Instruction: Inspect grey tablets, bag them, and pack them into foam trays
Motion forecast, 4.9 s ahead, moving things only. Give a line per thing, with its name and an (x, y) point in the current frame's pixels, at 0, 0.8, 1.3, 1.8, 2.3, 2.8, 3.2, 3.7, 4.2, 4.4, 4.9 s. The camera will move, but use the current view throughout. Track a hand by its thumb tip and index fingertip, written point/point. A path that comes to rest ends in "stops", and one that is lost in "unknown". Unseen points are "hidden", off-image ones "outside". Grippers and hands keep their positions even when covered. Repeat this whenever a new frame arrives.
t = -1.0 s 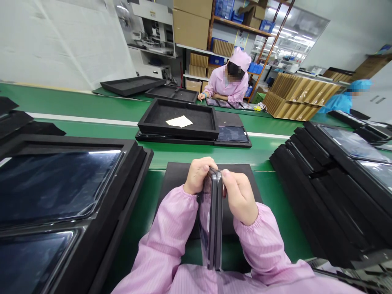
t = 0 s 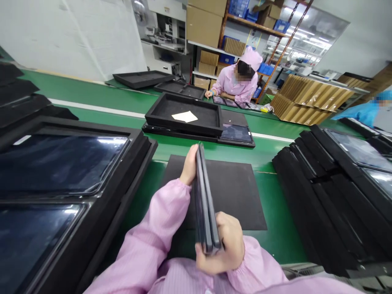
grey tablet: (202, 200) (196, 180) (197, 181) (198, 182) (199, 191) (202, 194) (203, 197) (204, 213) (202, 214) (200, 214) (203, 224)
grey tablet: (209, 200) (202, 180) (203, 180) (203, 181) (205, 190) (209, 194) (210, 196) (211, 214) (208, 215) (207, 215) (211, 225)
left hand: (196, 143)/(202, 149) (190, 136)/(198, 137) (190, 135)/(198, 137) (192, 135)/(200, 137) (196, 138)/(206, 139) (200, 141)/(210, 142) (202, 143)/(211, 144) (214, 192)/(222, 152) (211, 184)/(216, 156) (212, 182)/(217, 160) (218, 182)/(222, 170)
right hand: (204, 238)/(216, 245) (203, 218)/(212, 224) (198, 230)/(211, 224) (197, 237)/(211, 229) (202, 226)/(215, 239) (206, 220)/(215, 240) (202, 216)/(217, 227) (209, 185)/(217, 145) (210, 181)/(212, 154) (208, 180)/(212, 163) (215, 183)/(218, 174)

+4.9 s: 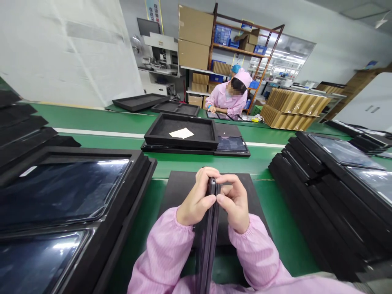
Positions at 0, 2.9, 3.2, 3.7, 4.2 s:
grey tablet: (206, 237) (200, 207) (202, 208) (176, 206) hidden
grey tablet: (213, 237) hidden hidden (266, 192) (248, 201)
left hand: (216, 195)/(219, 182) (188, 226)/(188, 221) (196, 227)/(192, 222) (175, 230)/(173, 223) unknown
right hand: (213, 196)/(216, 186) (241, 199)/(240, 201) (221, 227)/(223, 214) (277, 217)/(276, 209) (244, 231)/(236, 217)

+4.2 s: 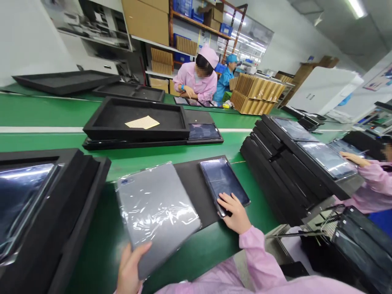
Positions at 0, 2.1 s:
grey tablet: (224, 185) (219, 177)
right hand: (222, 212)/(213, 202) (214, 182)/(211, 183)

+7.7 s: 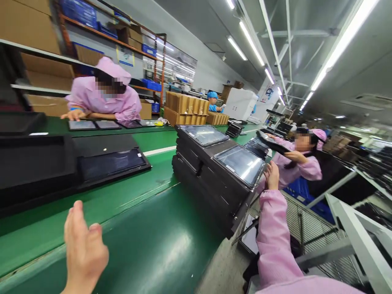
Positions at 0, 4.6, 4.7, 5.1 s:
right hand: (269, 160)/(267, 160) (174, 241)/(178, 245) (170, 239)/(173, 233) (150, 246)/(163, 220)

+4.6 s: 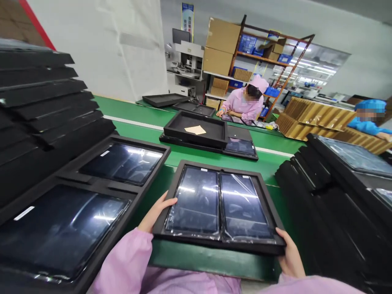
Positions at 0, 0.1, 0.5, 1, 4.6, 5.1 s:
black foam tray with two tablets: (220, 206) (219, 200) (218, 200) (218, 201) (219, 194) (219, 194)
left hand: (179, 197)/(179, 189) (176, 189)/(168, 181) (175, 234)/(182, 206) (174, 224)/(174, 224) (164, 217)/(159, 201) (192, 218)/(206, 201)
right hand: (274, 224)/(274, 230) (272, 220)/(271, 218) (256, 210)/(264, 202) (247, 206)/(250, 198) unknown

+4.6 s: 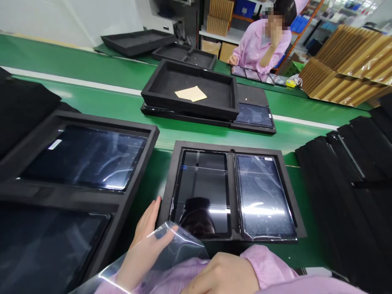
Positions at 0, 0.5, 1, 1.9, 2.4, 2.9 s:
clear protective film: hidden (199, 187) (190, 188) stops
clear protective film: (263, 196) (263, 196) (263, 196) (262, 187) (256, 195) (246, 207)
left hand: (167, 218)/(157, 197) (201, 223)/(218, 204) (246, 229)/(253, 221) (249, 222)/(241, 226) (239, 218)/(232, 191) (238, 218)/(232, 197)

